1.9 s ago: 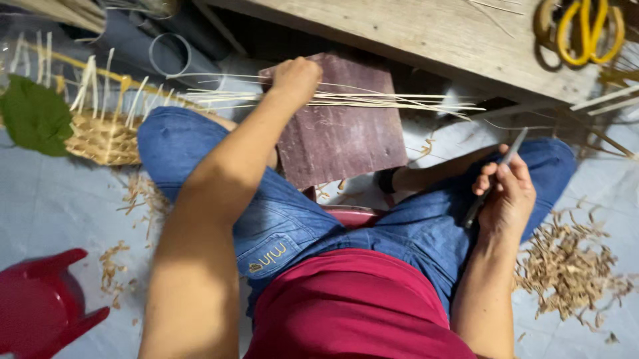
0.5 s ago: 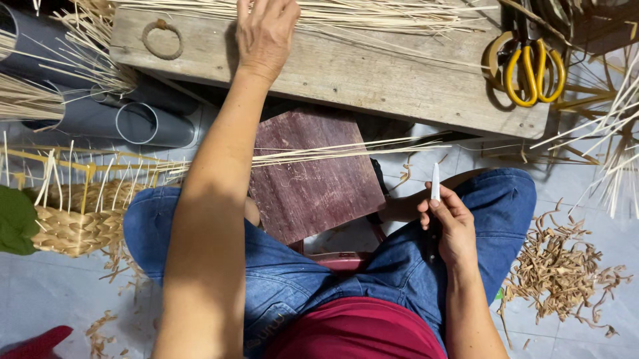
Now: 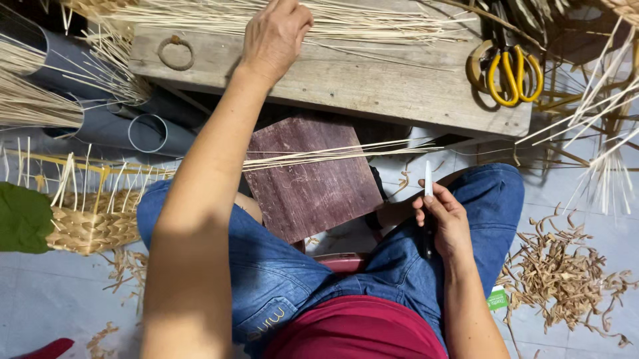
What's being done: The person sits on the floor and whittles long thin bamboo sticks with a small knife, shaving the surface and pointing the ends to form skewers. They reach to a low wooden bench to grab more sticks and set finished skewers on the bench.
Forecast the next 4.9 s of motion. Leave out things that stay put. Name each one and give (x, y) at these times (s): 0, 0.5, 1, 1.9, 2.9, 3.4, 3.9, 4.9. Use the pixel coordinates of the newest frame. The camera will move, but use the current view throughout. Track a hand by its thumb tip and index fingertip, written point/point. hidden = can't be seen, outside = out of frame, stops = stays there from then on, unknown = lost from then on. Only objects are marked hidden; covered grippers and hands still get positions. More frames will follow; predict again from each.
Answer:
small knife with black handle: (428, 209) (426, 203) (423, 202) (386, 243) (427, 246) (402, 251) (381, 284) (439, 249)
long thin bamboo stick: hidden (279, 46) (279, 60) (357, 225) (362, 234) (360, 233) (357, 226) (372, 242)
left hand: (310, 24)/(307, 22) (300, 33)/(298, 32) (300, 48)/(302, 42) (317, 243)/(316, 237) (320, 263)/(325, 251) (318, 263)/(325, 251) (324, 250)/(332, 242) (336, 264)/(342, 253)
right hand: (428, 195)/(421, 182) (425, 190)/(418, 178) (423, 189)/(415, 179) (385, 227)/(377, 200) (424, 239)/(454, 197) (403, 250)/(401, 215) (385, 287)/(364, 262) (443, 240)/(461, 202)

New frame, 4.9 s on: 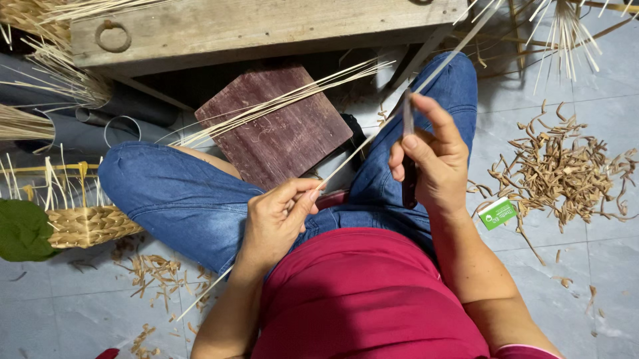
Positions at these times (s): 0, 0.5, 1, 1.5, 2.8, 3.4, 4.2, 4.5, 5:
small knife with black handle: (408, 150) (355, 211) (369, 229) (361, 220) (486, 130) (559, 137) (546, 157) (530, 159) (520, 160)
long thin bamboo stick: (344, 164) (338, 155) (321, 151) (301, 138) (245, 94) (205, 109) (357, 127) (363, 133) (371, 133)
thin bamboo shaving strip: hidden (343, 167) (344, 174) (319, 164) (367, 80) (446, 94) (430, 127) (430, 128) (429, 145)
left hand: (315, 193)/(320, 182) (314, 183)/(321, 174) (314, 159)/(326, 152) (299, 125)/(314, 116) (249, 71)/(262, 68) (206, 97)/(218, 96) (361, 137)/(366, 130) (373, 140)/(371, 128) (382, 136)/(382, 137)
right hand: (408, 138)/(417, 97) (350, 212)/(328, 196) (369, 230)/(345, 222) (362, 222)/(338, 215) (489, 111)/(505, 77) (567, 117)/(602, 93) (560, 131)/(590, 114) (542, 134)/(566, 115) (531, 135)/(554, 119)

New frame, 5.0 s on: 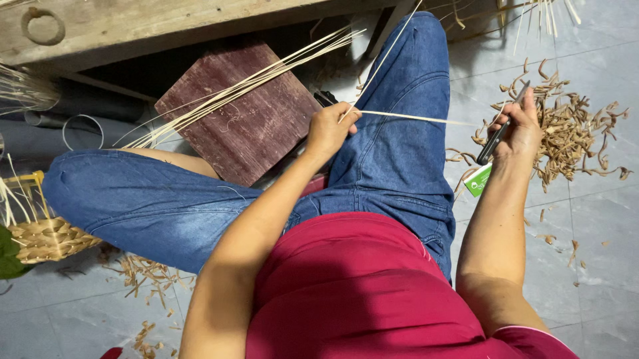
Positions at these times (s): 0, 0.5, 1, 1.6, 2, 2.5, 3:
small knife with black handle: (503, 124) (513, 119) (607, 195) (515, 106) (336, 128) (475, 69) (341, 155)
long thin bamboo stick: (349, 110) (298, 101) (268, 91) (280, 104) (315, 124) (304, 151) (309, 144)
thin bamboo shaving strip: (409, 117) (401, 97) hidden hidden hidden hidden hidden
left hand: (361, 112)/(361, 113) (318, 101)/(322, 104) (267, 86)/(277, 79) (279, 102)/(288, 92) (303, 142)/(313, 134) (280, 177)/(294, 173) (294, 169)/(298, 155)
right hand: (513, 97)/(536, 78) (524, 92)/(551, 68) outside (515, 82)/(531, 59) (327, 117)/(313, 88) (491, 17)/(489, 1) (334, 150)/(319, 122)

